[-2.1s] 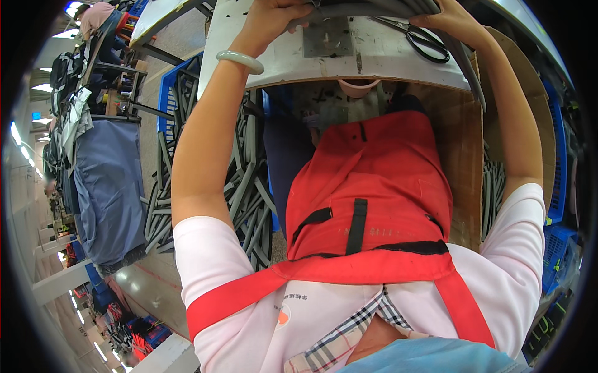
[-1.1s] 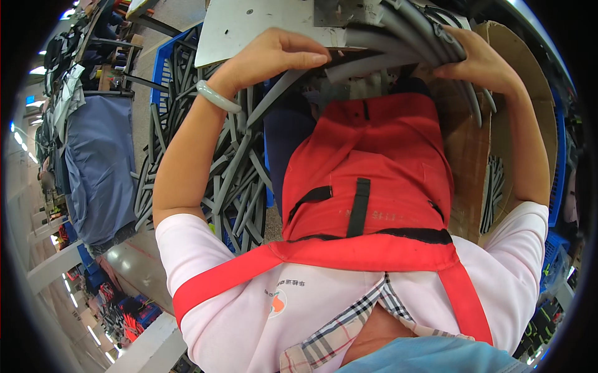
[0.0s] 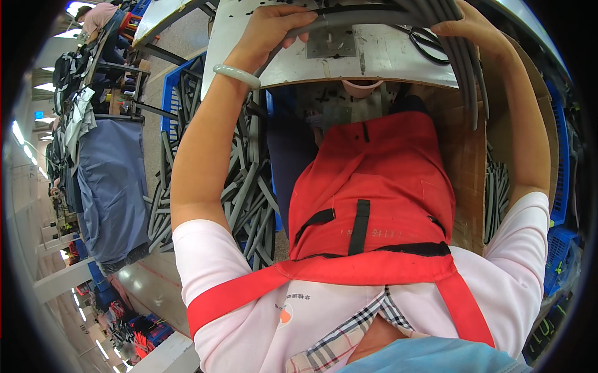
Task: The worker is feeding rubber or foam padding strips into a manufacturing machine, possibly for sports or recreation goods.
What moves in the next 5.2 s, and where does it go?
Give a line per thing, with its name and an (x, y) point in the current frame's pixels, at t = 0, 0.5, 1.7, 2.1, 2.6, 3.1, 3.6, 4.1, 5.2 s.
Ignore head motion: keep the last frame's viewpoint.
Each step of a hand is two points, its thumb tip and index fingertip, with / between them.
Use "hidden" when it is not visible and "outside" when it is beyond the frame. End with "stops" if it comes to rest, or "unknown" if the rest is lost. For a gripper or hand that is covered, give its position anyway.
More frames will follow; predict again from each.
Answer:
gray and black padding strip: (294, 30) (249, 44) (257, 54) (399, 165) (396, 133) (362, 127) (339, 25) (330, 12) (314, 59)
bundle of gray padding strips: (447, 28) (486, 80) (480, 190) hidden hidden hidden hidden hidden hidden
left hand: (311, 17)/(311, 20) (264, 5)/(266, 12) (257, 45)/(259, 50) (396, 163)/(402, 152) (346, 156)/(342, 154) (342, 133)/(344, 130) (320, 25)/(318, 24) (314, 11)/(315, 11) (319, 64)/(319, 61)
right hand: (439, 33)/(432, 17) (463, 38)/(456, 15) (487, 203)/(498, 194) (355, 185)/(349, 165) (387, 189)/(386, 181) (387, 128)/(380, 110) (366, 30)/(355, 7) (358, 16)/(360, 1) (391, 52)/(379, 17)

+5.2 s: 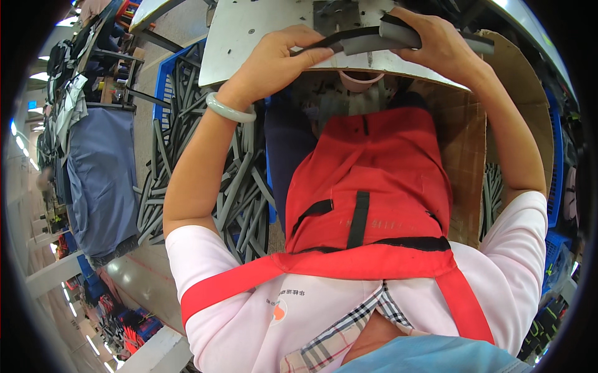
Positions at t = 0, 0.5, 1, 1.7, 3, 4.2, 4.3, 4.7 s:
gray and black padding strip: (322, 47) (328, 14) (325, 4) (272, 55) (329, 82) (300, 17) (276, 27) (375, 48)
bundle of gray padding strips: (406, 35) (406, 11) (397, 2) (387, 3) (412, 57) (432, 24) (457, 39) (375, 87)
left hand: (329, 51)/(327, 49) (325, 9)/(319, 10) outside/(321, 3) (275, 42)/(276, 47) (326, 79)/(324, 79) outside/(315, 6) outside (375, 36)/(371, 38)
right hand: (400, 46)/(391, 11) (395, 28)/outside (390, 14)/outside (382, 18)/outside (399, 81)/(397, 43) (397, 21)/outside (410, 11)/outside (325, 99)/(321, 91)

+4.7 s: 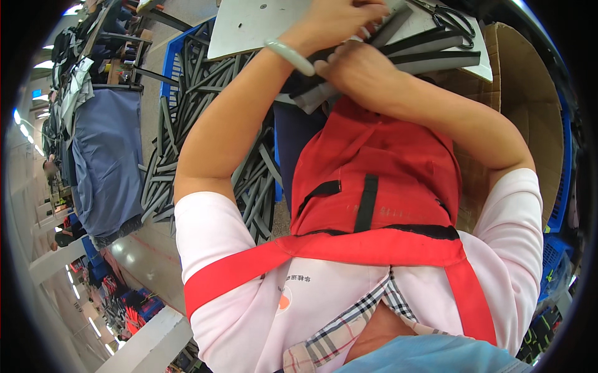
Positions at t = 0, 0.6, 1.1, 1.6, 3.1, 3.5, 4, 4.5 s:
gray and black padding strip: (388, 26) (337, 11) outside (266, 11) outside outside outside outside
bundle of gray padding strips: (388, 65) (439, 7) outside (491, 27) (456, 7) (459, 7) (463, 10) (466, 18)
left hand: (388, 14)/(384, 16) (334, 6)/(333, 7) outside outside outside outside outside outside
right hand: (336, 75)/(332, 67) (427, 25)/(435, 2) (428, 5)/outside outside (438, 11)/outside (443, 2)/outside (446, 1)/outside outside

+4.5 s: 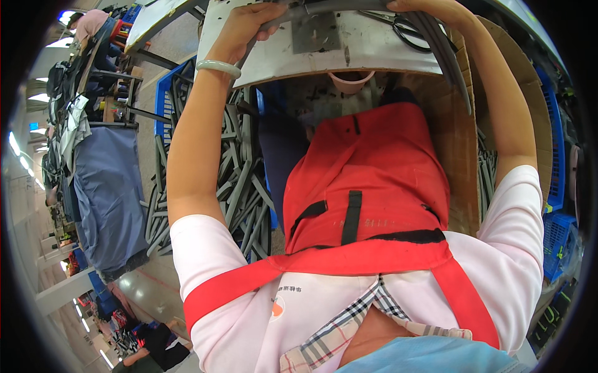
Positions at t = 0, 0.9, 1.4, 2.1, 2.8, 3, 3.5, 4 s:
black-handled scissors: (405, 28) (405, 28) (405, 28) (405, 28) (414, 35) (398, 32) (369, 88) (370, 99)
gray and black padding strip: (280, 19) (247, 52) (261, 57) (261, 51) (303, 97) (302, 101) (297, 113) (295, 120)
bundle of gray padding strips: (425, 21) (453, 36) (514, 134) (475, 172) hidden hidden hidden hidden
left hand: (279, 9)/(285, 12) (257, 30)/(264, 36) (260, 53)/(259, 51) (260, 48)/(259, 48) (319, 79)/(321, 78) (322, 79)/(324, 76) (322, 87)/(326, 79) (327, 92)/(329, 83)
right hand: (394, 8)/outside (439, 32)/(432, 14) (556, 97)/(547, 91) (474, 187)/(479, 176) (423, 34)/(417, 22) (415, 35)/(411, 25) (377, 127)/(378, 87) (376, 131)/(381, 100)

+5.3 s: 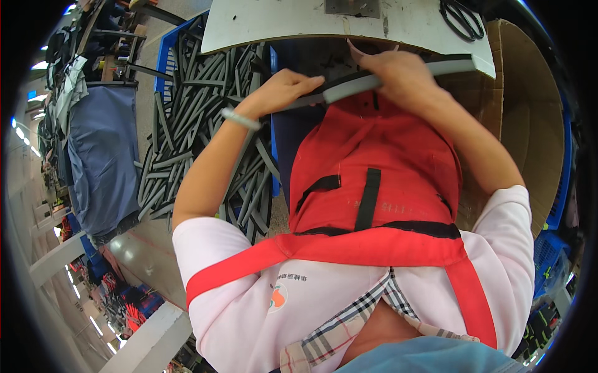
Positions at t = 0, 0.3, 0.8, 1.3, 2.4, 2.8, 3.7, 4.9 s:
gray and black padding strip: (341, 90) (359, 66) outside outside (320, 59) (330, 62) outside (333, 27)
bundle of gray padding strips: hidden hidden hidden hidden (428, 51) (434, 40) outside (418, 23)
left hand: (324, 85)/(315, 94) (339, 58)/(339, 58) outside outside (336, 45)/(333, 46) (359, 65)/(361, 63) outside (332, 23)/(329, 24)
right hand: (379, 79)/(367, 65) (391, 73)/(387, 47) (398, 0)/outside outside (380, 60)/(378, 33) (425, 56)/(418, 16) outside (426, 48)/(417, 4)

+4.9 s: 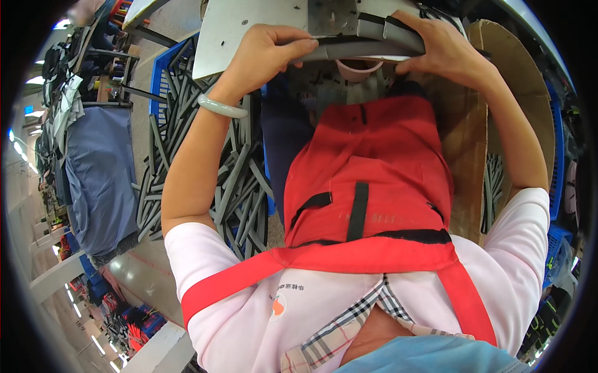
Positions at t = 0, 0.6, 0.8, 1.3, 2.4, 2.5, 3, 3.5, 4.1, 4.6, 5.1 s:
gray and black padding strip: (316, 49) (322, 0) outside (289, 2) (315, 5) (313, 3) outside (291, 64) (322, 85) (322, 10) outside
bundle of gray padding strips: (397, 37) outside outside outside (423, 1) (422, 1) outside (377, 96) (401, 57) (438, 12) (439, 8)
left hand: (314, 46)/(312, 46) outside outside outside outside/(306, 1) outside/(305, 1) outside (329, 7)/(324, 15) (328, 77)/(332, 77) (328, 6)/(325, 4) outside
right hand: (406, 61)/(395, 17) (405, 19)/outside (404, 16)/outside (413, 0)/outside (426, 22)/(431, 3) (423, 20)/outside (417, 8)/outside (365, 99)/(352, 86) (407, 73)/(397, 37) (426, 24)/(431, 11) (422, 12)/(427, 2)

